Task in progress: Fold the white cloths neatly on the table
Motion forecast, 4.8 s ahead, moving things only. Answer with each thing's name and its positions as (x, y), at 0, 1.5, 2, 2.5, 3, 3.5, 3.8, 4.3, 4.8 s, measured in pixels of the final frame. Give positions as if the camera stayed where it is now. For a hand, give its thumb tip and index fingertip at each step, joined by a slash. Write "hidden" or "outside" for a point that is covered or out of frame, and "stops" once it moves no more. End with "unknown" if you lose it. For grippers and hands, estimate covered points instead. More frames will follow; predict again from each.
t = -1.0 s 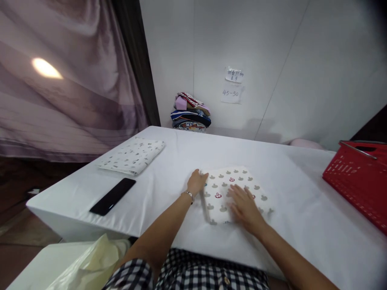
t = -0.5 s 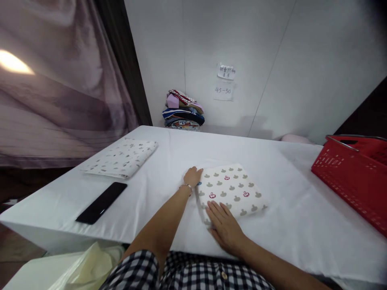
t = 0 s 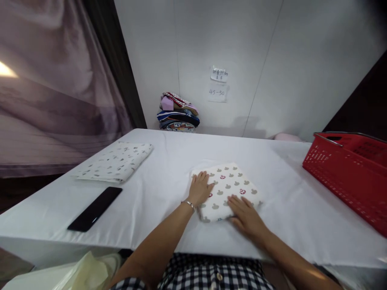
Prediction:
white mushroom-print cloth: (225, 191) (225, 191) (225, 191) (228, 185) (229, 185) (229, 180) stops
left hand: (212, 184)/(210, 176) (208, 173)/(206, 166) (211, 177)/(209, 169) (211, 176)/(209, 169) (205, 176)/(203, 180) (207, 175)/(205, 178) (212, 170)/(208, 171) (210, 168)/(207, 170) (212, 164)/(208, 166)
right hand: (231, 218)/(226, 203) (218, 175)/(217, 165) (224, 164)/(225, 158) (245, 173)/(247, 170) (251, 170)/(254, 164) (228, 198)/(226, 188) (229, 202)/(226, 190) (229, 206)/(224, 193) (230, 206)/(224, 193)

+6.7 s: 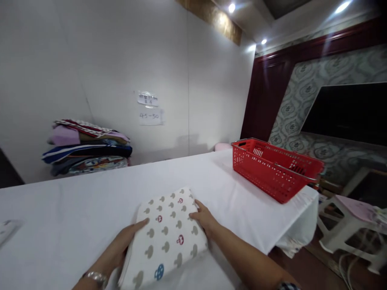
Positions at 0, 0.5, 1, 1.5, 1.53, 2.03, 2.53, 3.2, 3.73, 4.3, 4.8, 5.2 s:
white mushroom-print cloth: (166, 234) (158, 217) (160, 217) (159, 219) (158, 219) (161, 220) (162, 220) (158, 224) (164, 219) (160, 219) (161, 215) (165, 214)
left hand: (150, 219)/(151, 227) (140, 228)/(130, 225) (133, 242)/(132, 243) (130, 242)/(128, 243) (131, 242)/(128, 243) (134, 245)/(129, 246) (137, 245)/(132, 240) (136, 248)/(132, 252) (134, 249)/(130, 253) (133, 248)/(129, 247) (131, 244)/(128, 238) (127, 241)/(131, 244)
right hand: (188, 216)/(193, 200) (176, 215)/(173, 208) (166, 241)/(162, 234) (141, 254)/(135, 249) (141, 249)/(135, 247) (134, 204)/(133, 201) (132, 203)/(130, 201) unknown

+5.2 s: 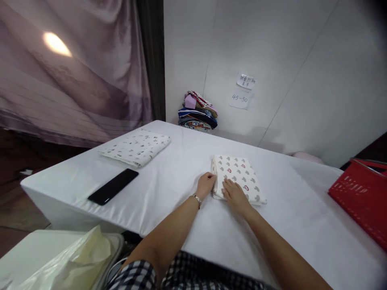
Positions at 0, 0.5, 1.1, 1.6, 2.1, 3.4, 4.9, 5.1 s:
left hand: (215, 177)/(215, 180) (220, 173)/(217, 176) (219, 170)/(215, 174) (214, 188)/(214, 192) (216, 196)/(218, 192) (222, 185)/(216, 192) unknown
right hand: (224, 189)/(221, 183) (220, 191)/(216, 183) (220, 193)/(216, 184) (224, 192)/(218, 187) (226, 196)/(220, 185) (223, 200)/(221, 184) (261, 180)/(261, 176) (258, 182)/(259, 180)

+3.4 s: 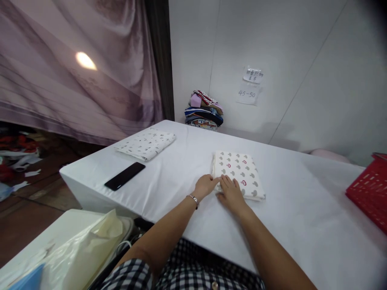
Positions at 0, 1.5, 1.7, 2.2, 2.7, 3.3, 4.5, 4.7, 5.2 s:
right hand: (220, 194)/(218, 179) (260, 175)/(261, 172) (258, 178)/(261, 177) (254, 180)/(258, 177) (253, 179)/(258, 178) (265, 177)/(271, 177) (212, 199)/(215, 181) (218, 198)/(214, 182) (232, 198)/(223, 185)

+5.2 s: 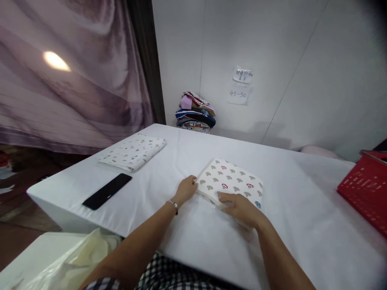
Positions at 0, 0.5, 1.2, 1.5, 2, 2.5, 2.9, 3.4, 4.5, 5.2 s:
white mushroom-print cloth: (230, 186) (233, 193) (230, 191) stops
left hand: (195, 184)/(196, 180) (212, 188)/(213, 179) (225, 197)/(226, 186) unknown
right hand: (227, 208)/(217, 194) (220, 199)/(216, 198) (258, 184)/(259, 185) (254, 174)/(253, 178) (253, 177)/(255, 173) (238, 196)/(239, 187) (236, 202)/(235, 191) (236, 203)/(235, 191) (233, 177)/(234, 171) (251, 200)/(258, 189)

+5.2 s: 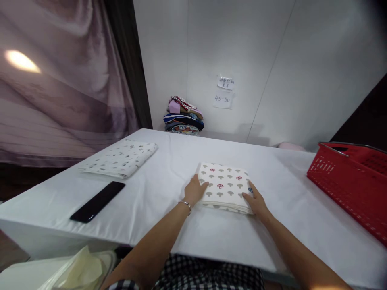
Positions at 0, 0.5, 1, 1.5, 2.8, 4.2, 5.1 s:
white mushroom-print cloth: (224, 186) (216, 178) stops
left hand: (205, 181)/(197, 174) (197, 176)/(194, 170) (214, 193)/(215, 189) (214, 191)/(216, 189) (212, 192)/(216, 193) (217, 193)/(217, 193) (213, 197)/(211, 198)
right hand: (244, 191)/(248, 181) (236, 185)/(237, 178) (231, 196)/(228, 192) (228, 194)/(225, 190) (229, 194)/(226, 195) (226, 195)/(222, 192) (227, 200)/(223, 199)

